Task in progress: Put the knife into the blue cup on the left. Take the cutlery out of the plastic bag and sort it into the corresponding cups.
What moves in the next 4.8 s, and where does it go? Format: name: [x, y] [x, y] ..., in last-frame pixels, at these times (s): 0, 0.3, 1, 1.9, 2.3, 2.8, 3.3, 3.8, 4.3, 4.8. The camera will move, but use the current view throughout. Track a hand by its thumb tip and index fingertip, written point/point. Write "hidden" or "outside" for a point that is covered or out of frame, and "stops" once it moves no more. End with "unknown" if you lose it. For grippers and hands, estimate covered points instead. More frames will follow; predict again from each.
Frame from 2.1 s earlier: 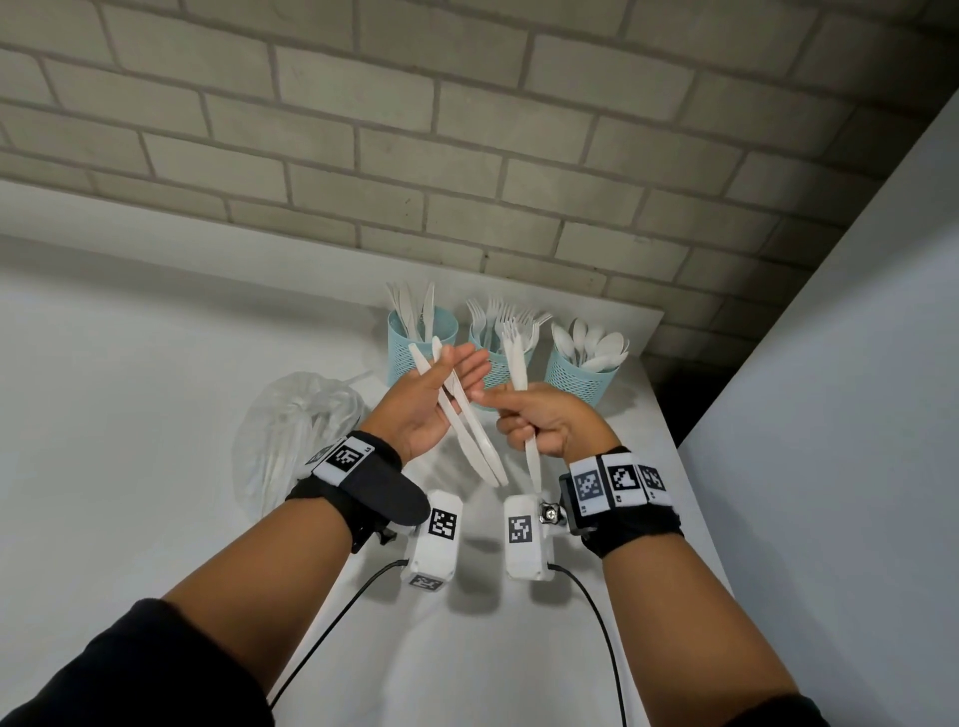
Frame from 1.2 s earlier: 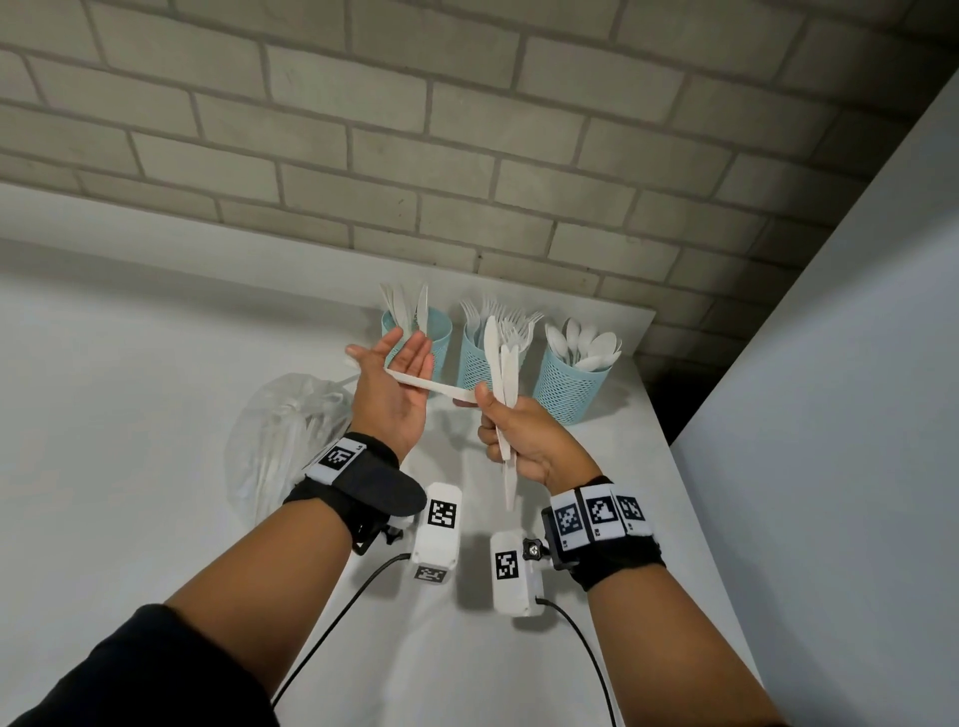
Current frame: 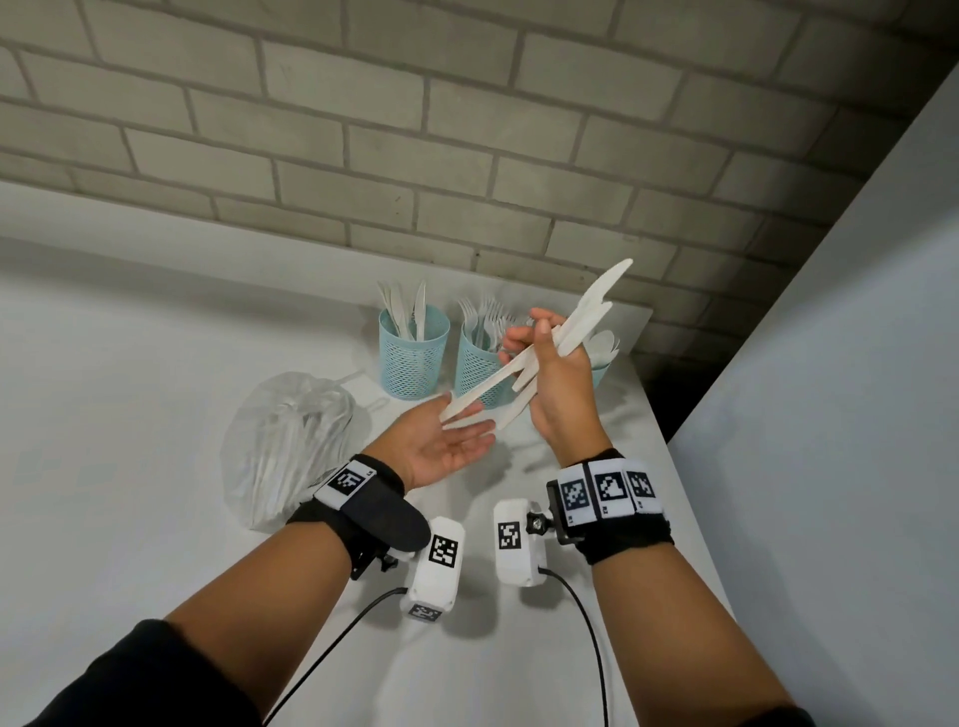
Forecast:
clear plastic bag of cutlery: [291, 447] [291, 447] [291, 447] [299, 450] [306, 447] [404, 451] [475, 489] [480, 477] [491, 472] [483, 474]
white plastic knife: [527, 351] [496, 372] [493, 386] [430, 302] hidden hidden hidden hidden hidden hidden
white plastic knife: [542, 357] [513, 374] [498, 387] [433, 303] hidden hidden hidden hidden hidden hidden
white plastic knife: [536, 384] [520, 386] [502, 390] [438, 306] hidden hidden hidden hidden hidden hidden
left hand: [455, 390]/[484, 409] [486, 412]/[511, 421] [464, 392]/[490, 431] [335, 432]/[266, 385] [296, 411]/[281, 401] [412, 403]/[416, 385] [489, 433]/[503, 409] [486, 426]/[480, 404] [489, 420]/[482, 406] [472, 408]/[464, 398]
right hand: [539, 321]/[530, 315] [476, 353]/[486, 329] [490, 342]/[484, 360] [408, 300]/[425, 311] [425, 287]/[449, 261] [468, 325]/[471, 318] [482, 471]/[509, 460] [514, 436]/[514, 435] [578, 361]/[590, 341] [515, 427]/[515, 422]

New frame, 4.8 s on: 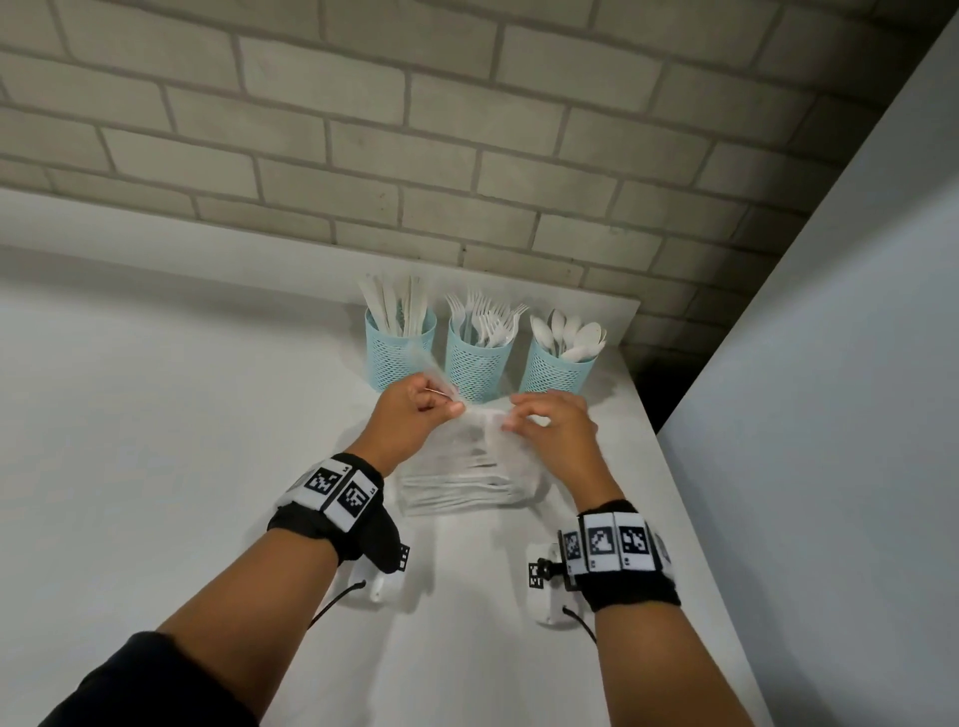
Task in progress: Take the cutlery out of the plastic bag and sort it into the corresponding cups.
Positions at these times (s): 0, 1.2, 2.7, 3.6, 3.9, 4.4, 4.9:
clear plastic bag of cutlery: [470, 468] [475, 457] [461, 472] [474, 492] [469, 491] [474, 485] [475, 473]
left hand: [461, 403]/[452, 393] [469, 378]/[465, 385] [400, 342]/[395, 319] [480, 432]/[433, 423] [454, 417]/[430, 428] [417, 399]/[438, 412] [425, 387]/[404, 402]
right hand: [504, 421]/[504, 415] [570, 372]/[559, 381] [536, 434]/[508, 435] [515, 401]/[543, 382] [490, 432]/[500, 446] [544, 460]/[538, 441] [574, 422]/[571, 419]

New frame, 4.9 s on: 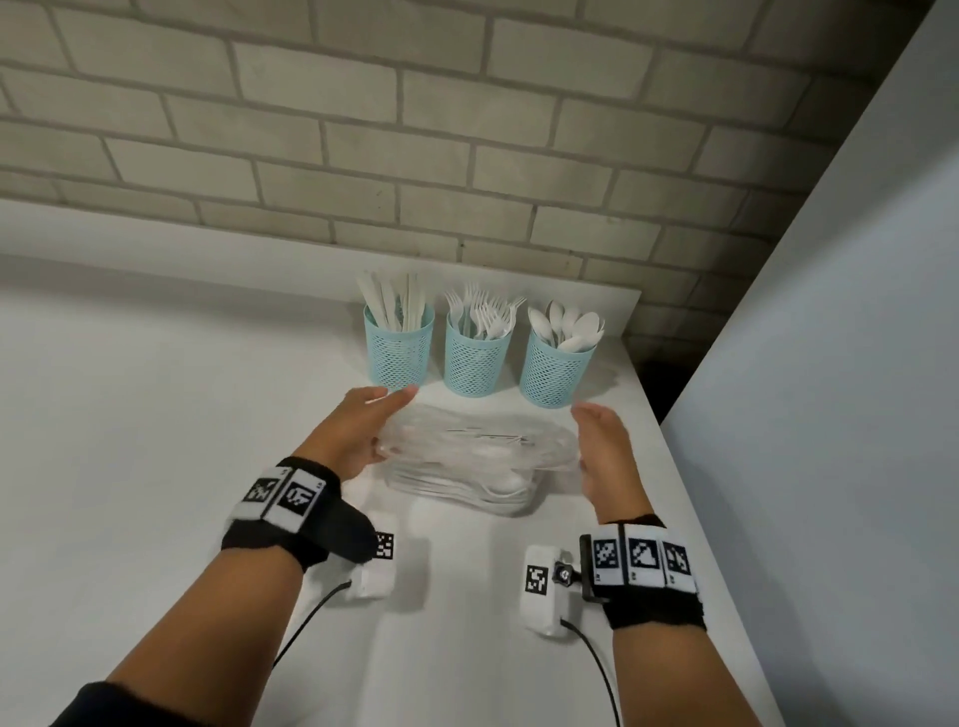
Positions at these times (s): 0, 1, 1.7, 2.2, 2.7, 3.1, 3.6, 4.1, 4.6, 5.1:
clear plastic bag of cutlery: [472, 462] [464, 459] [468, 453] [469, 447] [471, 444] [485, 447] [492, 447] [490, 441] [484, 447] [482, 450]
white plastic spoon: hidden hidden hidden hidden hidden hidden hidden hidden [480, 426] [473, 402]
left hand: [422, 379]/[403, 395] [386, 404]/[392, 398] [417, 430]/[418, 408] [386, 431]/[396, 393] [411, 443]/[427, 398] [449, 423]/[480, 399] [467, 461]/[474, 415] [470, 446]/[463, 411] [474, 427]/[470, 413] [475, 404]/[473, 415]
right hand: [572, 410]/[569, 408] [540, 437]/[530, 422] [539, 413]/[531, 414] [535, 426]/[527, 420] [536, 419]/[525, 402] [552, 421]/[545, 396] [545, 421]/[532, 402] [544, 434]/[533, 409] [553, 434]/[542, 409] [552, 431]/[541, 409]

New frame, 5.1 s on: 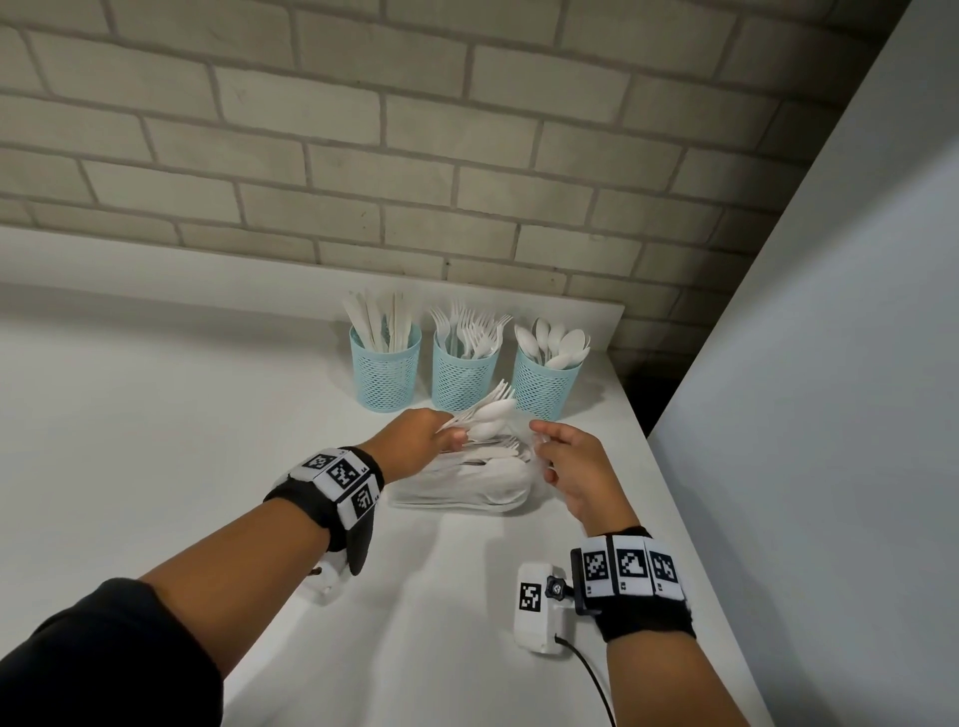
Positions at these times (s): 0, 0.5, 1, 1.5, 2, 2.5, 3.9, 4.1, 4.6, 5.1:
clear plastic bag of cutlery: [472, 472] [450, 450] stops
white plastic fork: [468, 414] [462, 386] [482, 406] [477, 402] [531, 301] [466, 344] hidden hidden hidden hidden
white plastic spoon: [462, 423] [462, 363] [454, 387] [445, 384] [417, 379] [423, 383] hidden hidden [360, 376] [373, 372]
pair of white plastic knives: hidden [449, 389] [447, 414] [448, 407] [422, 405] [400, 388] [414, 413] [402, 392] [424, 271] hidden
left hand: [464, 425]/[462, 436] [476, 362]/[499, 374] [469, 380]/[493, 397] [467, 383]/[480, 392] [422, 366]/[454, 382] [424, 377]/[436, 371] [407, 363]/[436, 372] [386, 348]/[423, 367] [354, 370]/[375, 369] [371, 366]/[383, 363]
right hand: [541, 451]/[530, 428] [518, 353]/[527, 339] [486, 377]/[506, 344] [495, 367]/[516, 334] [540, 281]/[573, 257] [476, 327]/[471, 324] [415, 363]/[420, 350] [408, 339]/[409, 314] [457, 230]/[453, 224] [389, 284]/[396, 270]

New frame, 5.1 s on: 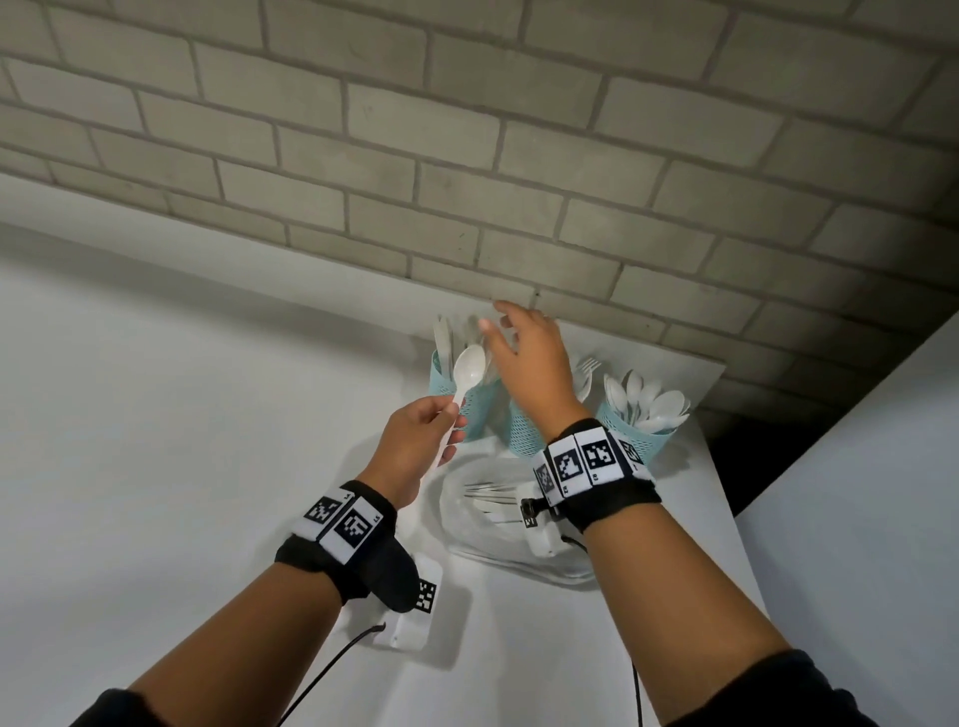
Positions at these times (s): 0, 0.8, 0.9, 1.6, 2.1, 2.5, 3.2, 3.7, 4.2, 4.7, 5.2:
clear plastic bag of cutlery: [506, 522] [506, 522] [506, 522] [555, 549] [552, 552] [547, 547] [527, 538] stops
white plastic spoon: [453, 408] [647, 406] hidden hidden hidden hidden hidden hidden hidden hidden hidden
pair of white plastic knives: hidden hidden hidden hidden hidden [535, 501] [525, 432] [552, 450] [555, 464] [544, 322] [478, 361]
white plastic knife: hidden hidden hidden hidden hidden hidden [519, 434] [517, 449] [500, 455] [445, 423] [439, 426]
white plastic fork: hidden hidden hidden hidden hidden hidden hidden [524, 442] [507, 450] [452, 424] [442, 429]
left hand: [452, 402]/[464, 399] [534, 510]/[536, 482] [528, 518]/[531, 479] [543, 527]/[526, 485] [525, 527]/[519, 488] [529, 508]/[534, 497] [554, 430]/[571, 455] [564, 442]/[585, 451] [547, 448]/[560, 460] [475, 395]/[478, 401] [453, 402]/[476, 397]
right hand: [485, 319]/[492, 303] [666, 377]/[655, 372] [640, 392]/[630, 384] [602, 493]/[589, 500] [583, 490]/[591, 525] [606, 486]/[597, 489] [610, 463]/[607, 455] [566, 408]/[574, 390] [572, 421]/[595, 392] [570, 300]/[603, 266] [492, 336]/[484, 334]

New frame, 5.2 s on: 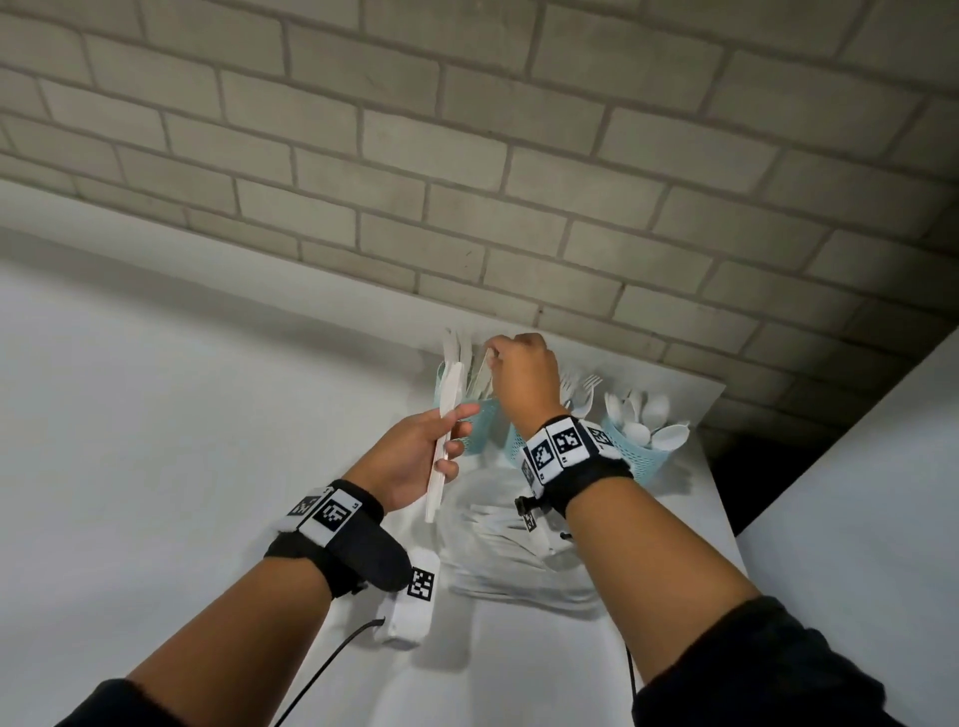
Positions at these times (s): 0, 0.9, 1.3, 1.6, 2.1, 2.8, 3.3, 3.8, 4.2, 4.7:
clear plastic bag of cutlery: [512, 543] [512, 543] [512, 543] [512, 543] [512, 543] [512, 543] [543, 577] [537, 576] [542, 563] [542, 563]
white plastic knife: [444, 438] [487, 352] [485, 379] hidden hidden hidden hidden hidden hidden hidden
white plastic fork: [447, 441] [437, 435] [445, 434] [481, 414] [601, 358] hidden hidden hidden hidden hidden
bunch of white plastic spoons and forks: hidden hidden hidden hidden hidden [558, 533] [552, 534] [550, 503] [554, 467] [551, 456]
left hand: [458, 414]/[480, 410] [444, 401]/[468, 407] [455, 406]/[473, 413] [489, 398]/[512, 405] [542, 515]/[538, 496] [546, 535]/[523, 515] [554, 559]/[522, 528] [545, 525]/[533, 527] [559, 478]/[564, 478] [558, 459]/[567, 463]
right hand: [496, 351]/[489, 349] [528, 298]/[530, 285] [494, 349]/[488, 344] [472, 356]/[473, 343] [649, 303]/[637, 302] [612, 437]/[608, 449] [615, 514]/[603, 524] [631, 519]/[616, 527] [633, 446]/[612, 447] [619, 410]/[606, 403]

